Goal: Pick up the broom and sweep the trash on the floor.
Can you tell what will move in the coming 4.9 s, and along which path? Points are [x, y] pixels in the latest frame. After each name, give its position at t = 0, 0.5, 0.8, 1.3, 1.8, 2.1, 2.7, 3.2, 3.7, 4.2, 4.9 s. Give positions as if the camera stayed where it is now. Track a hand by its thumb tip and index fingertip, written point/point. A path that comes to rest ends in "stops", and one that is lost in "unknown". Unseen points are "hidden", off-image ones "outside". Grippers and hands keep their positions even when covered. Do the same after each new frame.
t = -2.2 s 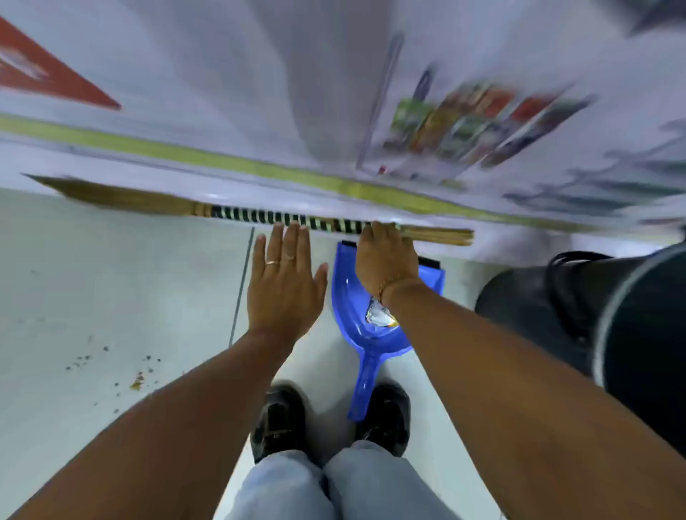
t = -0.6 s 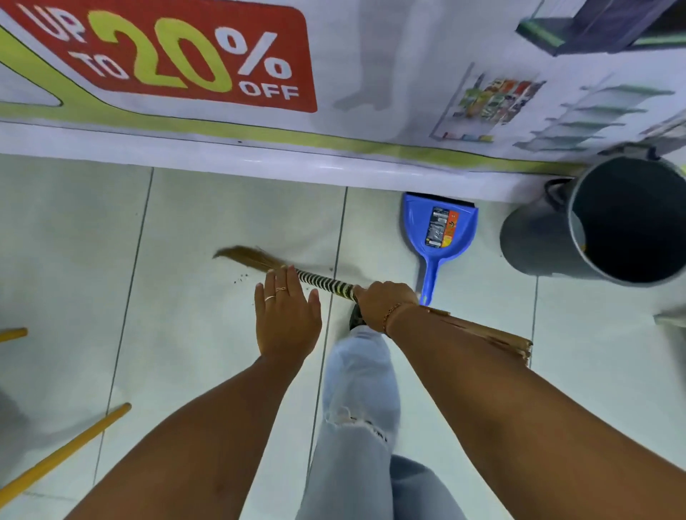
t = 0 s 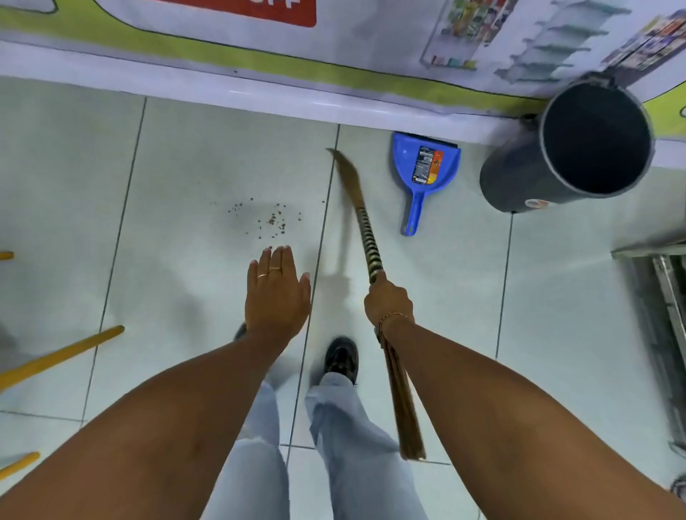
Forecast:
straw broom with striped handle: [371, 247] [256, 290] [209, 280] [230, 321] [162, 325] [153, 313] [144, 248] [205, 156] [240, 180] [249, 200] [338, 168]
small pile of brown crumbs: [272, 220] [217, 224] [169, 209] [166, 222] [166, 222] [184, 216] [200, 193] [200, 193] [205, 194] [211, 204] [211, 204]
left hand: [302, 276]/[283, 251] [218, 297]/[202, 271] [159, 286]/[142, 263] [138, 300]/[127, 267] [87, 300]/[71, 272] [91, 289]/[76, 263] [69, 266]/[53, 242] [137, 195]/[119, 173] [185, 161]/[166, 145] [185, 209]/[166, 191] [313, 205]/[299, 182]
right hand: [375, 292]/[379, 275] [260, 330]/[269, 323] [211, 321]/[223, 310] [207, 366]/[222, 359] [143, 369]/[156, 366] [134, 350]/[150, 349] [146, 301]/[167, 287] [220, 181]/[234, 183] [287, 203]/[276, 194] [310, 246]/[303, 227] [370, 233]/[376, 213]

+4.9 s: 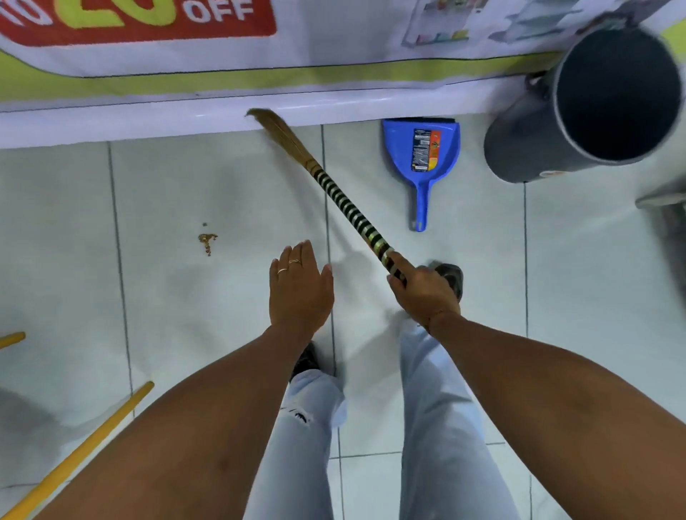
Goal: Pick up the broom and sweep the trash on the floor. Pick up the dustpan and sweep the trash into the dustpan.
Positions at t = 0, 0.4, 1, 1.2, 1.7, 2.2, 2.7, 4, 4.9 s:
straw broom with striped handle: [344, 205] [436, 149] [457, 171] [455, 167] [460, 168] [351, 208] [220, 249] [298, 302] [244, 249]
blue plastic dustpan: [421, 157] [421, 157] [421, 151] [422, 154] [406, 199] [290, 191] [155, 295] [182, 291] [135, 269]
small pile of brown crumbs: [207, 241] [207, 241] [207, 241] [207, 241] [207, 241] [207, 241] hidden [203, 272] [168, 251]
left hand: [330, 261]/[307, 235] [435, 202]/[414, 188] [436, 203]/[413, 193] [426, 205]/[415, 200] [426, 253]/[405, 248] [295, 280]/[277, 272] [152, 382]/[138, 363] [159, 343]/[149, 322] [142, 342]/[123, 333]
right hand: [394, 271]/[395, 243] [489, 211]/[496, 214] [481, 227]/[487, 233] [473, 222]/[477, 231] [481, 224]/[486, 232] [371, 251]/[382, 230] [245, 295]/[260, 282] [326, 325]/[324, 316] [267, 294]/[277, 268]

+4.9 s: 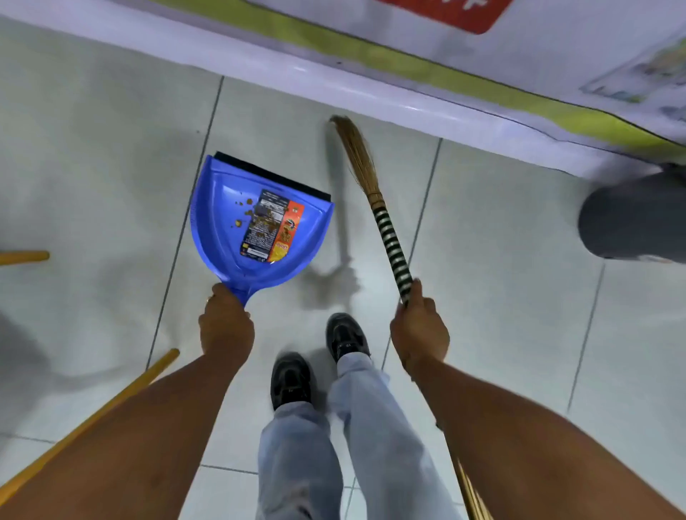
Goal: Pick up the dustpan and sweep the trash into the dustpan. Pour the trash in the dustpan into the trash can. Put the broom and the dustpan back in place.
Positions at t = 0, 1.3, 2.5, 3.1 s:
straw broom with striped handle: [390, 244] outside [596, 134] [458, 105]
blue plastic dustpan: [258, 227] outside [530, 188] [439, 195]
left hand: [246, 313]/[225, 295] outside [458, 173]/[468, 163] [407, 221]/[399, 206]
right hand: [405, 302]/[418, 276] outside [647, 173]/[627, 154] [509, 120]/[495, 112]

